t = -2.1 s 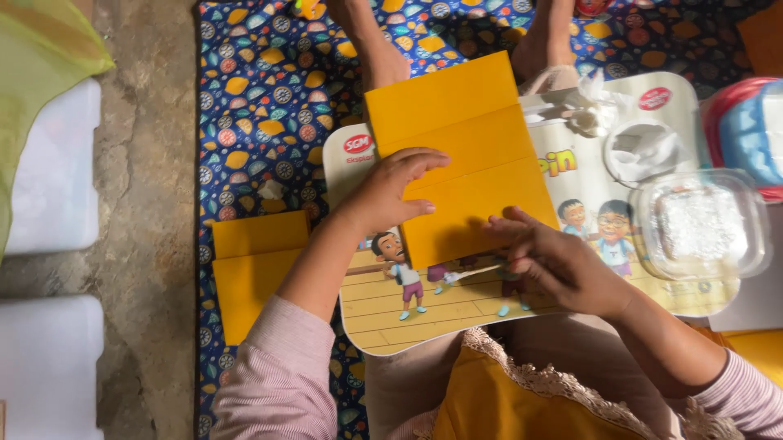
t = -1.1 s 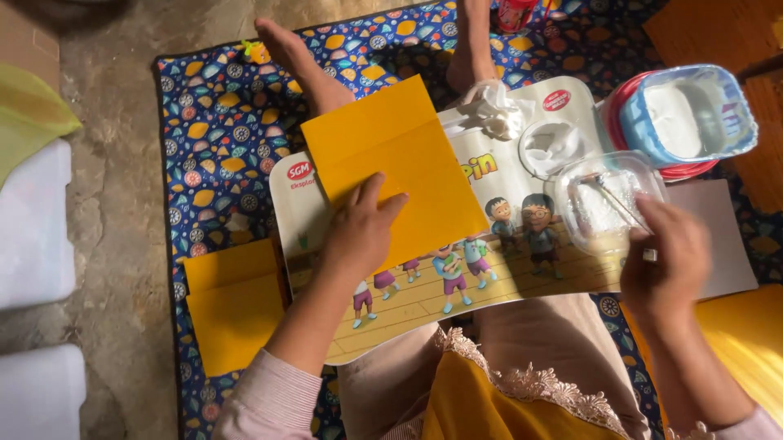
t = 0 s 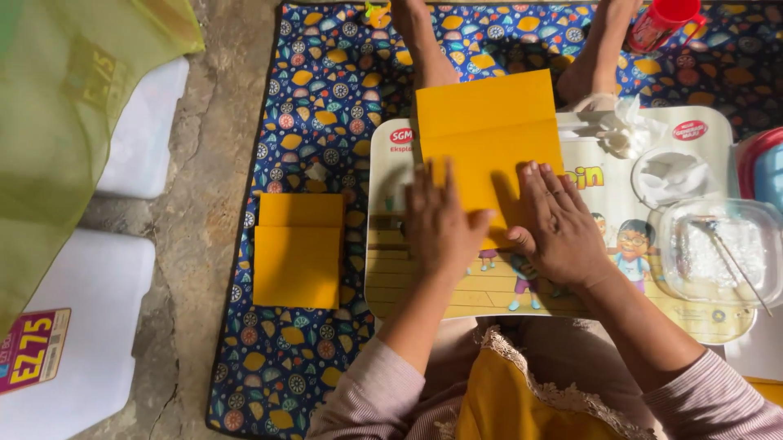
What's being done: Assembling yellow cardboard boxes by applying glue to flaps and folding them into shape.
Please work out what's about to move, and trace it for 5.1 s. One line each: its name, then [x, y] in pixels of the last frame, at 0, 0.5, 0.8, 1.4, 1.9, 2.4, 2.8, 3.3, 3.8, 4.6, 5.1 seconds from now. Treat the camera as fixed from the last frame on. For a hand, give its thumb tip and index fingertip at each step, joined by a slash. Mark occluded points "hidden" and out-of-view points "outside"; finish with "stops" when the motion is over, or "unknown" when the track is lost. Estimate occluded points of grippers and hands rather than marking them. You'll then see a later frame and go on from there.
folded yellow cardboard box: [492, 161] [498, 161] [502, 164] [506, 167] [505, 168] [513, 165] [513, 165] [510, 167] [510, 169] [520, 161] [521, 163]
left hand: [490, 215]/[450, 157] [458, 207]/[400, 153] [458, 208]/[402, 152] [454, 203]/[403, 154] [455, 200]/[409, 151] [459, 201]/[416, 153] [458, 201]/[422, 153] [454, 202]/[422, 154] [436, 194]/[426, 154] [456, 212]/[436, 161] [501, 213]/[523, 170]
right hand: [505, 237]/[527, 168] [489, 254]/[507, 182] [546, 200]/[564, 148] [508, 250]/[525, 186] [503, 248]/[518, 185] [491, 253]/[509, 190] [490, 251]/[508, 189] [487, 253]/[507, 189] [488, 249]/[508, 191] [487, 238]/[519, 180] [523, 223]/[536, 179]

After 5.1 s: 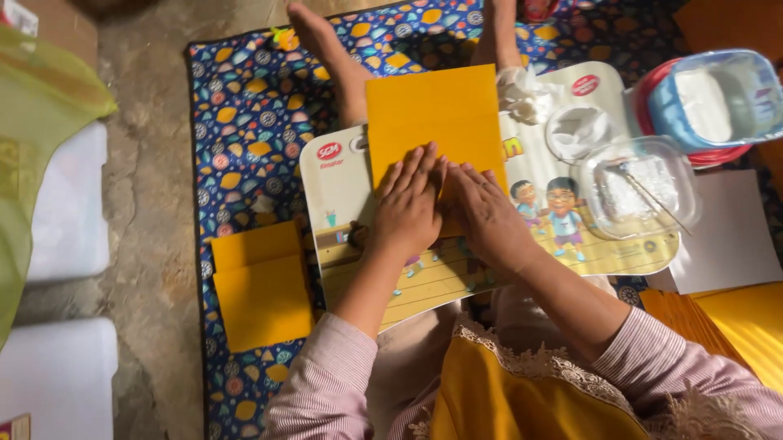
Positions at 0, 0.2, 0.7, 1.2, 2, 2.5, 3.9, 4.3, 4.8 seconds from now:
crumpled white tissue: [527, 95] [530, 104] [475, 177] [474, 169] [471, 217] [461, 211] [374, 225] [434, 222] [407, 202]
left hand: [433, 204]/[442, 159] [447, 201]/[440, 158] [456, 204]/[442, 158] [441, 196]/[443, 157] [448, 196]/[440, 158] [380, 173]/[378, 152] [380, 166]/[363, 122] [378, 168]/[363, 126] [416, 161]/[423, 144]
right hand: [454, 208]/[453, 164] [510, 148]/[502, 118] [501, 193]/[486, 189] [484, 181]/[473, 179] [484, 234]/[466, 230] [475, 231]/[454, 222] [381, 248]/[365, 234] [452, 247]/[426, 230] [417, 229]/[404, 218]

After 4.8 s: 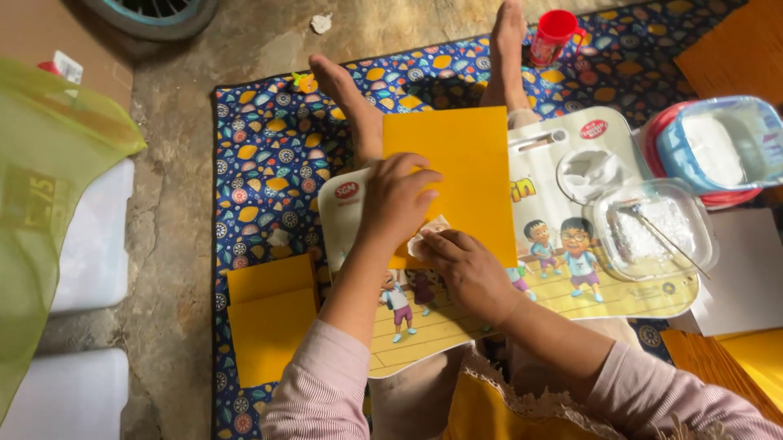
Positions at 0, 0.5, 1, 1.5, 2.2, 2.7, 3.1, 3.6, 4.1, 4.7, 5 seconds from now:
crumpled white tissue: [427, 237] [433, 234] [432, 231] [422, 215] [403, 212] [398, 206] [487, 206] [489, 253] [478, 212] [390, 210] [377, 204]
left hand: [434, 197]/[442, 182] [477, 194]/[471, 196] [422, 205]/[420, 196] [466, 300]/[412, 249] [471, 305]/[421, 250] [471, 301]/[424, 249] [472, 298]/[420, 246] [473, 299]/[431, 247] [468, 298]/[438, 254] stops
right hand: [436, 264]/[423, 252] [435, 260]/[428, 255] [437, 260]/[429, 255] [432, 249]/[415, 224] [410, 241]/[389, 218] [402, 226]/[389, 210] [498, 224]/[474, 206] [503, 262]/[476, 259] [489, 216]/[467, 214] [397, 223]/[389, 224] [389, 214]/[379, 216]

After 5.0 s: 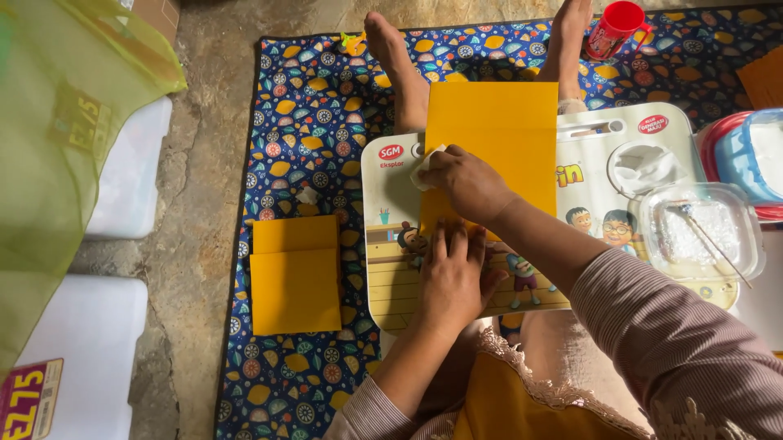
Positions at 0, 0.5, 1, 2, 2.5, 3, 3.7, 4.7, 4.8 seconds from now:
crumpled white tissue: [426, 169] [431, 161] [424, 157] [551, 157] [537, 185] [533, 185] [446, 176] [522, 187] [527, 167]
left hand: [505, 273]/[480, 230] [506, 267]/[485, 232] [513, 259]/[482, 225] [508, 232]/[497, 213] [503, 241]/[498, 201] [502, 239]/[498, 197] [463, 218]/[394, 183] [483, 219]/[447, 168] [488, 218]/[449, 168]
right hand: [436, 180]/[425, 181] [437, 166]/[427, 172] [434, 167]/[430, 167] [557, 166]/[547, 162] [546, 197]/[533, 197] [537, 200]/[526, 196] [444, 193]/[445, 196] [526, 206]/[516, 200] [530, 182]/[520, 177]

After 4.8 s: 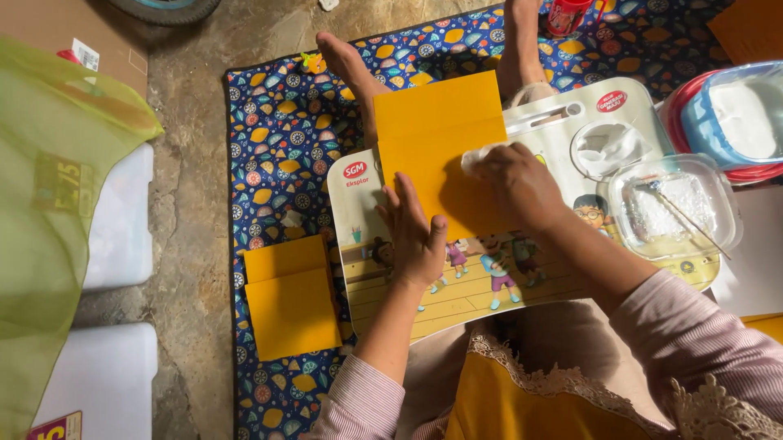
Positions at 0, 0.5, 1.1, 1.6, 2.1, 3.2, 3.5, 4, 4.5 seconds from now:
folded yellow cardboard box: [445, 159] [453, 162] [454, 159] [459, 159] [457, 168] [486, 238] [485, 250] [475, 233] [494, 267]
crumpled white tissue: [478, 159] [498, 201] [385, 231] [517, 156] [568, 152] [573, 145] stops
left hand: [441, 219]/[401, 172] [404, 190]/[383, 153] [404, 184]/[386, 160] [408, 182]/[385, 152] [412, 170]/[383, 146] [459, 309]/[421, 245] [475, 338]/[438, 273] [465, 321]/[401, 262] [539, 383]/[480, 318]
right hand: [485, 173]/[476, 169] [511, 220]/[493, 219] [394, 244]/[390, 245] [530, 171]/[520, 169] [535, 198]/[539, 174] [542, 226]/[519, 210] [535, 232]/[511, 215] [541, 234]/[525, 205] [526, 238]/[499, 223]

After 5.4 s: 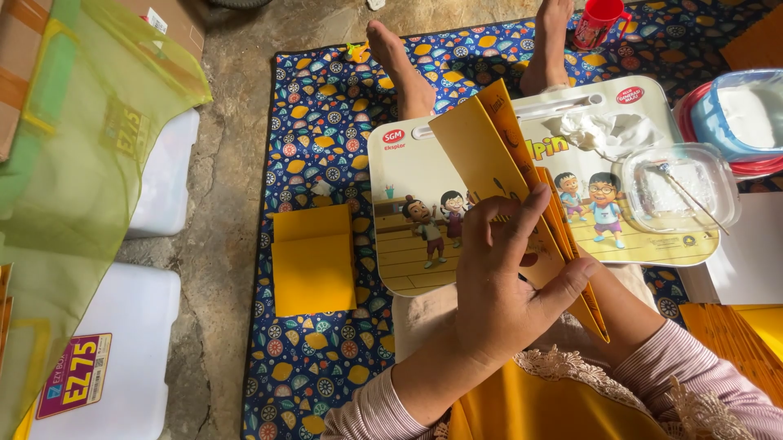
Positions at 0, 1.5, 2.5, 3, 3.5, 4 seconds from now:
folded yellow cardboard box: [520, 205] [451, 157] [281, 233] [303, 263] [305, 261] [419, 253]
left hand: [589, 264]/[543, 191] [412, 212]/[370, 180] [240, 258]/[237, 247] [266, 271]/[262, 264] [269, 262]/[252, 263] [629, 304]/[646, 298]
right hand: [525, 193]/[506, 198] [531, 202]/[536, 159] [470, 220]/[456, 206] [464, 222]/[450, 211] [481, 224]/[467, 210] [725, 302]/[721, 272]

